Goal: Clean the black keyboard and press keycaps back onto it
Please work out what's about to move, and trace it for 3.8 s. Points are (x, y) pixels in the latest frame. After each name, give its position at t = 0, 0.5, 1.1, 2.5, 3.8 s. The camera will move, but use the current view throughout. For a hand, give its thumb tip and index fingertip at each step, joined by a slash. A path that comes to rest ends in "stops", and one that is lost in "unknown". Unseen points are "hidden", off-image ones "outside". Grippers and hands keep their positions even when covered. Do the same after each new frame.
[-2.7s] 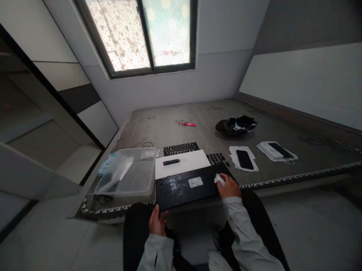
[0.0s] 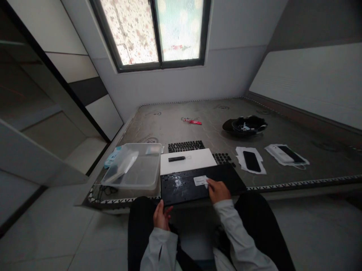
white cleaning wipe: (206, 183) (188, 192) (236, 180) (184, 188) (160, 178)
right hand: (210, 186)/(206, 180) (195, 196)/(188, 191) (240, 182)/(241, 178) (189, 193)/(183, 187) (162, 182)/(159, 180)

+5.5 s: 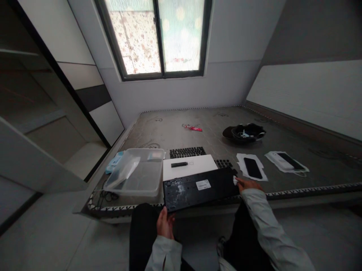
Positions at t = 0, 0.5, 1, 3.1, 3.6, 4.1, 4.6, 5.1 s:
white cleaning wipe: (235, 180) (180, 187) (235, 180) (166, 202) (193, 195) (227, 187) (218, 187) (231, 171)
right hand: (238, 183)/(236, 178) (183, 192)/(180, 189) (237, 182)/(237, 177) (170, 208)/(163, 204) (199, 201)/(191, 195) (231, 191)/(229, 184) (223, 193)/(218, 186) (231, 173)/(230, 169)

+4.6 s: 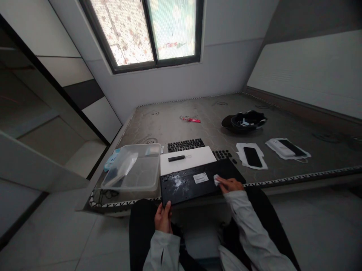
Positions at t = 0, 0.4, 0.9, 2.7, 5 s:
black keyboard: (201, 181) (200, 182) (201, 181) (200, 181) (233, 204)
white cleaning wipe: (217, 179) (229, 162) (169, 193) (250, 182) hidden
left hand: (171, 202)/(166, 201) (171, 201)/(165, 200) (170, 201)/(165, 200) (171, 201)/(165, 199) (157, 202)/(175, 193)
right hand: (221, 185)/(217, 178) (230, 164)/(229, 160) (174, 197)/(167, 195) (252, 175)/(252, 179) unknown

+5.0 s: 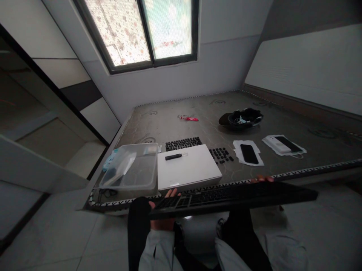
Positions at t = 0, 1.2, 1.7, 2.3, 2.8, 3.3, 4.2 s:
black keyboard: (226, 199) (205, 189) (202, 186) (199, 184) (194, 181) (195, 183) (198, 187)
white cleaning wipe: hidden (262, 175) (251, 160) (227, 170) (187, 212) (172, 239) (208, 193)
left hand: (152, 199)/(171, 190) (168, 206)/(169, 195) (165, 204)/(165, 197) (170, 205)/(170, 192) (166, 204)/(167, 194) unknown

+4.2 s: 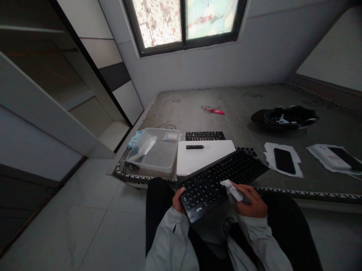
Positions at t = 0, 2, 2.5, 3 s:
white cleaning wipe: (232, 190) (260, 170) (195, 183) (255, 153)
right hand: (235, 191)/(231, 183) (265, 175)/(261, 169) (194, 180)/(193, 179) (258, 152)/(255, 152)

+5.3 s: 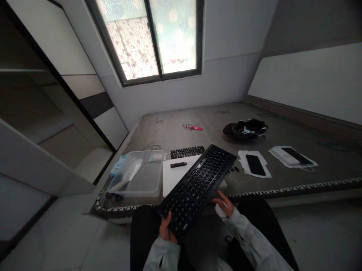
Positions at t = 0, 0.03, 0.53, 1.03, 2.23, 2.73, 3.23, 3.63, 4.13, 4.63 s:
black keyboard: (198, 187) (199, 186) (213, 188) (201, 202) (188, 193) (205, 185) (202, 184) stops
white cleaning wipe: (220, 209) (219, 210) hidden hidden (238, 205) (252, 202) (247, 196) (243, 192) (230, 201) (214, 210)
left hand: (170, 210)/(169, 205) (171, 210)/(170, 205) (180, 227)/(180, 200) (183, 213)/(186, 205) (180, 203)/(174, 200) (202, 192)/(196, 194) (194, 191)/(197, 198) (194, 191)/(197, 199) (209, 203)/(210, 200) (214, 215)/(215, 211)

